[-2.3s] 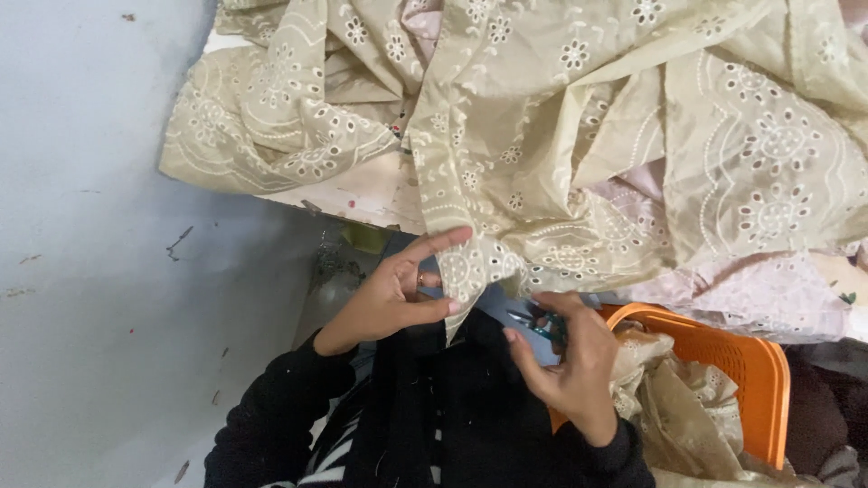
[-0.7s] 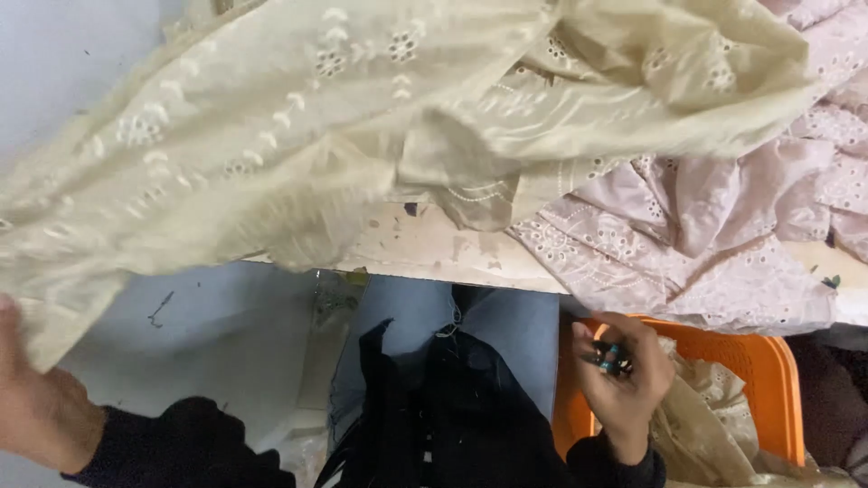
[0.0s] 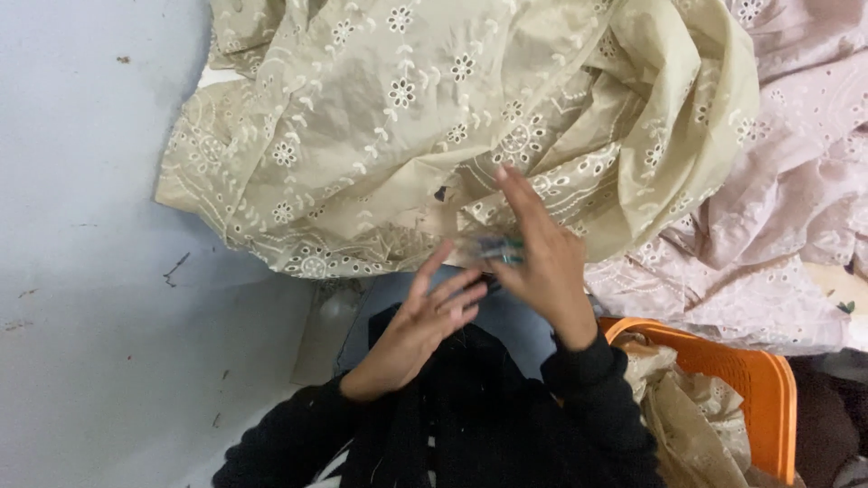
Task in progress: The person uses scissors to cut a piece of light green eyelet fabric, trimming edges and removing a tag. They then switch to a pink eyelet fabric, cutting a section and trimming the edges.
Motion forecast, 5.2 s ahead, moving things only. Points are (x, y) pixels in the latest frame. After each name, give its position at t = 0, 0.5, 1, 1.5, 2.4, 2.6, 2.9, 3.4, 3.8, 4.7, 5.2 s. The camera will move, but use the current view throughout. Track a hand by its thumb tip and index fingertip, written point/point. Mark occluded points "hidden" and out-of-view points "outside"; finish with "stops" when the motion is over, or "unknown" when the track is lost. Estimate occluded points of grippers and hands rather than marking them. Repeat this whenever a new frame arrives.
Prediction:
small teal thread snips: (496, 252) (487, 346) (472, 359) (496, 339) (481, 321) (477, 322) (527, 317) (690, 214) (721, 368) (548, 270) (516, 247)
light green eyelet garment: (461, 122) (461, 146) (455, 151) (451, 155) (455, 153) (455, 153) (453, 139) (473, 118) (435, 160) (434, 136) (431, 131)
left hand: (458, 310)/(447, 245) (457, 295)/(438, 284) (467, 324)/(474, 280) (470, 317)/(463, 267) (475, 327)/(486, 289) (475, 333)/(491, 292) (481, 369)/(495, 303) (392, 187)/(388, 152) (212, 301)/(212, 278) (470, 196)/(468, 190) (450, 204)/(447, 199)
right hand: (485, 244)/(497, 186) (506, 323)/(483, 311) (481, 330)/(476, 325) (458, 348)/(481, 318) (478, 320)/(497, 327) (480, 324)/(497, 328) (500, 310)/(530, 286) (673, 201)/(737, 152) (691, 364)/(687, 332) (524, 272)/(525, 252) (497, 253)/(516, 236)

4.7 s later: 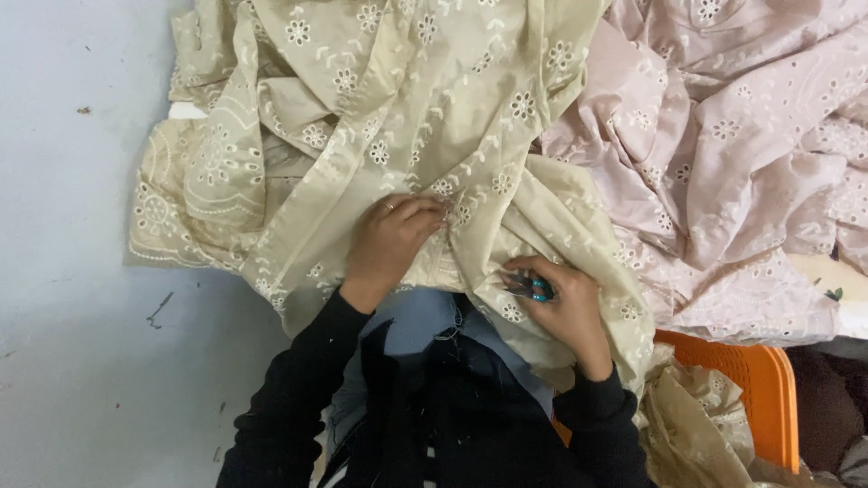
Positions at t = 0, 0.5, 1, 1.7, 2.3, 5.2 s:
small teal thread snips: (530, 286) (493, 269) (461, 238) (468, 279) (460, 270) hidden
light green eyelet garment: (407, 163) (404, 157) (394, 154) (399, 160) (396, 159) (539, 198)
left hand: (447, 219)/(445, 213) (427, 229)/(426, 223) (421, 226)/(416, 221) (431, 247)/(431, 253) (442, 248)/(433, 247) (401, 39)/outside
right hand: (507, 289)/(507, 269) (476, 277)/(493, 258) (458, 245)/(474, 241) (463, 288)/(472, 270) (459, 276)/(472, 280) unknown

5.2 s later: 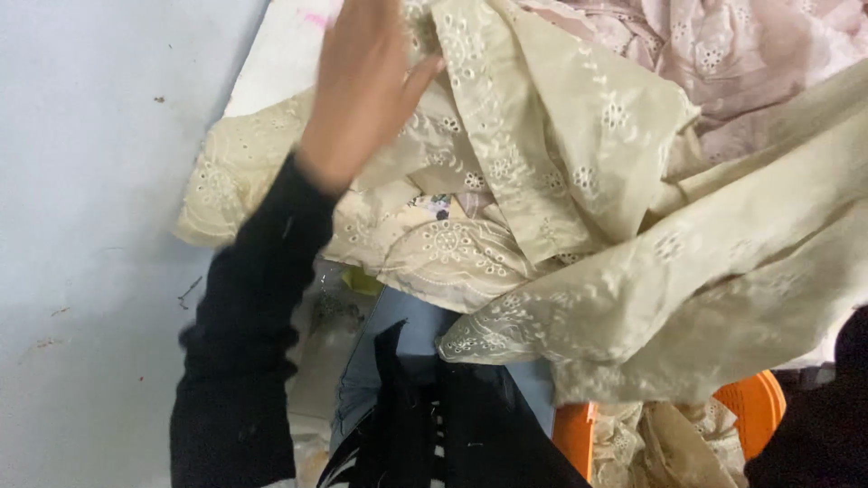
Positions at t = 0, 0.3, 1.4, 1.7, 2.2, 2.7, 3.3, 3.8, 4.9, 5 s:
small teal thread snips: hidden (758, 255) (381, 311) (383, 312) (417, 294) (442, 332) (467, 371) (445, 345) (460, 319) (458, 318)
light green eyelet garment: (556, 203) (533, 212) (508, 223) (507, 220) (505, 218) (499, 215) (514, 224) (545, 232) stops
left hand: (442, 55)/outside (361, 323)/(372, 288) (392, 326)/(380, 289) (392, 330)/(373, 286) (394, 370)/(383, 296) (306, 292)/(324, 278) (296, 270)/(300, 241) (425, 332)/(414, 292) (427, 320)/(440, 286) (427, 321)/(435, 283)

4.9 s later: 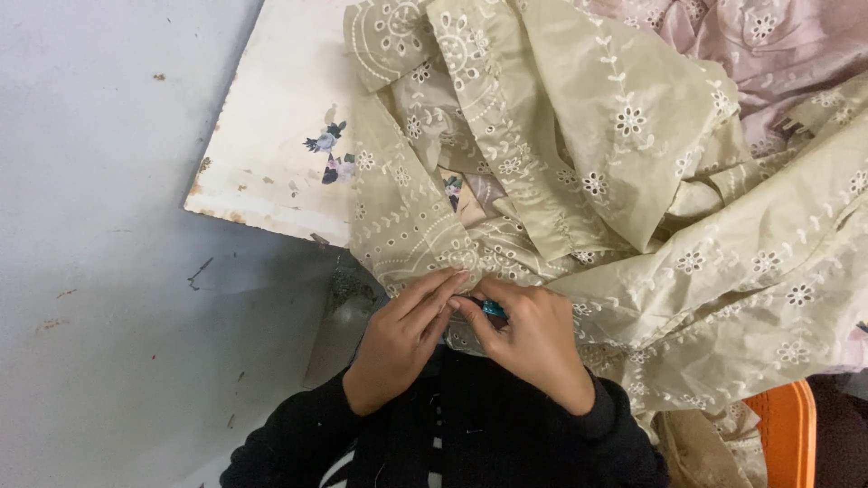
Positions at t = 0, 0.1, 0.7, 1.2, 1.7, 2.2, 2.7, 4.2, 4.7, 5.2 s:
small teal thread snips: (486, 308) (484, 307) (448, 231) (451, 243) (461, 252) (473, 244) (503, 433) (795, 253) (857, 342) outside
light green eyelet garment: (583, 217) (583, 215) (588, 214) (592, 224) (595, 224) (583, 229) (610, 255) (629, 255) (673, 359) (726, 481)
left hand: (452, 307)/(467, 274) (452, 308)/(461, 271) (489, 355)/(504, 319) (339, 258)/(333, 240) (434, 176)/(430, 182) (292, 229)/(294, 217) (434, 279)/(412, 204) (336, 165)/(329, 137) (391, 190)/(379, 149) (395, 199)/(389, 164)
right hand: (455, 301)/(473, 305) (453, 304)/(472, 303) (418, 239)/(435, 231) (432, 256)/(436, 238) (432, 267)/(438, 257) (440, 248)/(448, 253) (488, 458)/(476, 438) (762, 261)/(808, 216) unknown

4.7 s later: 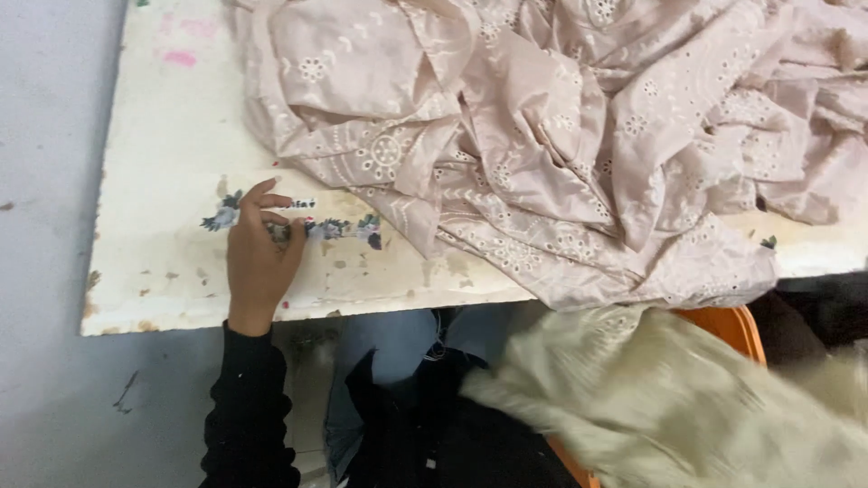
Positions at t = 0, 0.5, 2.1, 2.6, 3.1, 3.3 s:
small teal thread snips: (725, 239) (800, 311) hidden outside outside outside
light green eyelet garment: (591, 302) (712, 397) stops
left hand: (297, 219)/(271, 183) (306, 226)/(288, 194) unknown

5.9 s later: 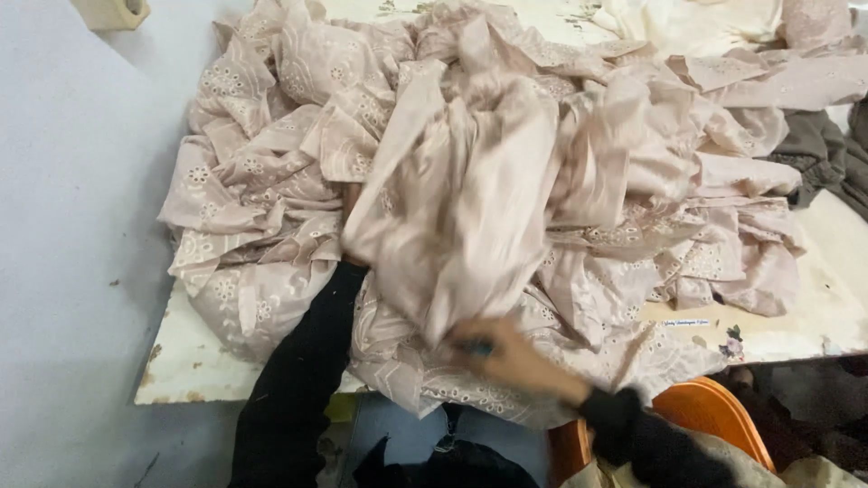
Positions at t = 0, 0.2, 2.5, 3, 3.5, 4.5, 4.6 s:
small teal thread snips: (475, 347) (435, 397) hidden hidden hidden (531, 350) (504, 361)
pink eyelet garment: (468, 197) (458, 233) hidden hidden hidden (570, 207) (571, 211)
left hand: (389, 200)/(361, 174) (334, 198)/(327, 181) unknown
right hand: (456, 349)/(448, 354) (429, 407)/(431, 390) unknown

